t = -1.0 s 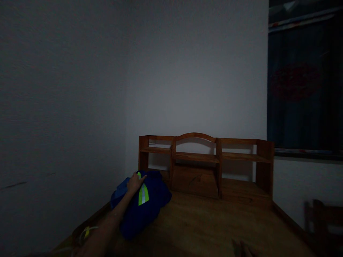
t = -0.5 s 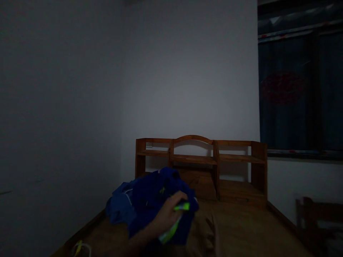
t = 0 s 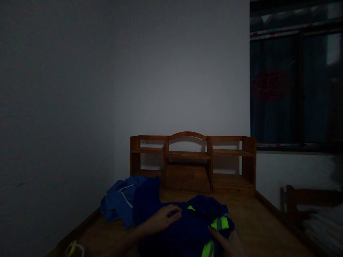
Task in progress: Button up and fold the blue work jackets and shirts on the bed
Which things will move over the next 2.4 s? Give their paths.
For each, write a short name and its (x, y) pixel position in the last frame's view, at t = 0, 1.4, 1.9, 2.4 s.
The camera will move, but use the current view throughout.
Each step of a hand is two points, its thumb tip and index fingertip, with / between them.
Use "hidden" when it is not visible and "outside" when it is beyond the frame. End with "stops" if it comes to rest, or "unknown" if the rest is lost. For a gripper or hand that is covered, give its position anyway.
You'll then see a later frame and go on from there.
dark blue work jacket with reflective stripes: (180, 225) (176, 202) (174, 199) (175, 183)
right hand: (214, 228)/(213, 218) (207, 204)/(212, 188) (185, 176)/(184, 164) (213, 131)/(211, 131)

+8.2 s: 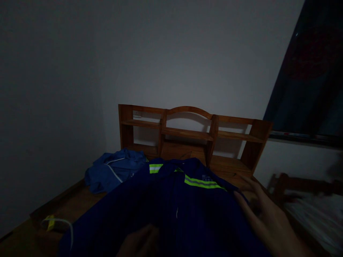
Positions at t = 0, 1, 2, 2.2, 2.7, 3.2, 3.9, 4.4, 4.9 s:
dark blue work jacket with reflective stripes: (180, 211) (183, 201) (182, 207) stops
left hand: (158, 223)/(159, 226) (181, 178)/(182, 172) (181, 177)/(182, 175) (182, 178)/(183, 175) (182, 177)/(182, 175) (182, 174)/(183, 174) (186, 174)/(187, 175) (186, 175)/(185, 176) unknown
right hand: (243, 202)/(246, 184) (202, 176)/(200, 171) (191, 181)/(188, 179) (190, 181)/(186, 179) (190, 176)/(186, 174) (189, 178)/(184, 175) (189, 176)/(189, 175) stops

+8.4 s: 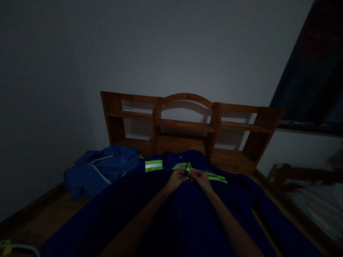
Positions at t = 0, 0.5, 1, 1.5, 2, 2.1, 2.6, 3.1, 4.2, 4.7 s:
dark blue work jacket with reflective stripes: (181, 208) (180, 207) (182, 213) (179, 223) (180, 218) (180, 216) (179, 220) stops
left hand: (189, 179)/(187, 171) (184, 199)/(182, 177) (134, 214)/(133, 198) (164, 206)/(168, 204) (177, 197)/(181, 196) (178, 198)/(181, 197) (179, 201)/(181, 198) (183, 202)/(185, 196) (184, 197)/(181, 198) (181, 201)/(180, 195)
right hand: (190, 174)/(190, 172) (195, 172)/(193, 168) (192, 211)/(184, 203) (194, 200)/(190, 194) (188, 196)/(184, 193) (187, 197)/(183, 194) (187, 199)/(183, 197) (190, 199)/(189, 198) (187, 203)/(188, 199) (187, 201)/(187, 200)

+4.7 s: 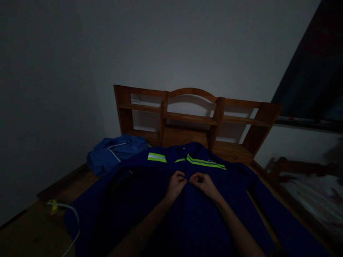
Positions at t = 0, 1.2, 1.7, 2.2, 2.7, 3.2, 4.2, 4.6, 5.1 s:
left hand: (186, 181)/(185, 177) (188, 174)/(186, 175) (176, 213)/(180, 210) (177, 213)/(181, 211) (186, 212)/(189, 212) (185, 213)/(188, 213) (190, 212)/(187, 211) (189, 210)/(186, 211) (189, 212)/(186, 206)
right hand: (191, 180)/(191, 181) (196, 173)/(194, 174) (195, 222)/(188, 221) (195, 225)/(186, 216) (198, 222)/(191, 215) (195, 218)/(191, 214) (194, 218)/(192, 216) (194, 215)/(193, 213) (194, 212)/(194, 214)

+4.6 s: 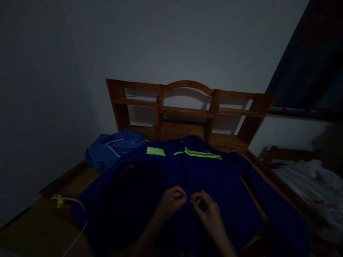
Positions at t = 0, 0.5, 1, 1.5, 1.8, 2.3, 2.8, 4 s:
left hand: (187, 197)/(185, 197) (187, 198)/(185, 193) (191, 211)/(187, 196) (181, 228)/(179, 238) (180, 225)/(179, 233) (178, 230)/(179, 235) (134, 201)/(134, 199) (144, 137)/(142, 136)
right hand: (193, 200)/(192, 199) (193, 197)/(192, 199) (193, 194)/(194, 197) (197, 191)/(196, 193) (193, 200)/(190, 199) (187, 202)/(185, 201) (254, 193)/(253, 192) (241, 149)/(238, 146)

